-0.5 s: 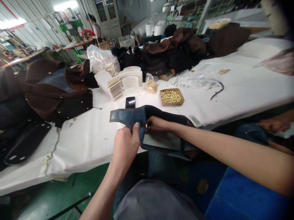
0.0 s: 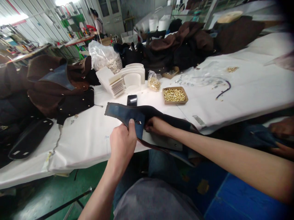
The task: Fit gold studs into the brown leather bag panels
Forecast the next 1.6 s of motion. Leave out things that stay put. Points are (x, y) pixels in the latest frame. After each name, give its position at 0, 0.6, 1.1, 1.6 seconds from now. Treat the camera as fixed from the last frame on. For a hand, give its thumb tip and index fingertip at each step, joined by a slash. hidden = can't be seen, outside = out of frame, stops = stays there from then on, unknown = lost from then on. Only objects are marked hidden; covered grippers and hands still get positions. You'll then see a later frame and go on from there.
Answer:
left hand: (132, 120)/(130, 136) (134, 120)/(129, 138) (136, 119)/(135, 135) (136, 120)/(136, 133)

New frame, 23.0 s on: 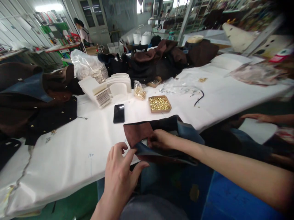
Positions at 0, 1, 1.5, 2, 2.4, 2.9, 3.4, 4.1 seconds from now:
brown and blue leather bag: (163, 141) (163, 142) (163, 143) (167, 149) (165, 148) (162, 150) (160, 151) (159, 151)

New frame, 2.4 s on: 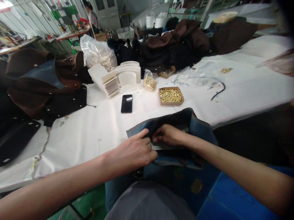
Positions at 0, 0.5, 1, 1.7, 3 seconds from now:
brown and blue leather bag: (175, 139) (171, 141) (168, 141) stops
left hand: (149, 153)/(147, 155) (146, 151)/(142, 155) (145, 152)/(141, 155) (141, 150)/(140, 153) (138, 150)/(139, 154)
right hand: (156, 141)/(154, 142) (153, 144)/(152, 147) (149, 144)/(154, 145) stops

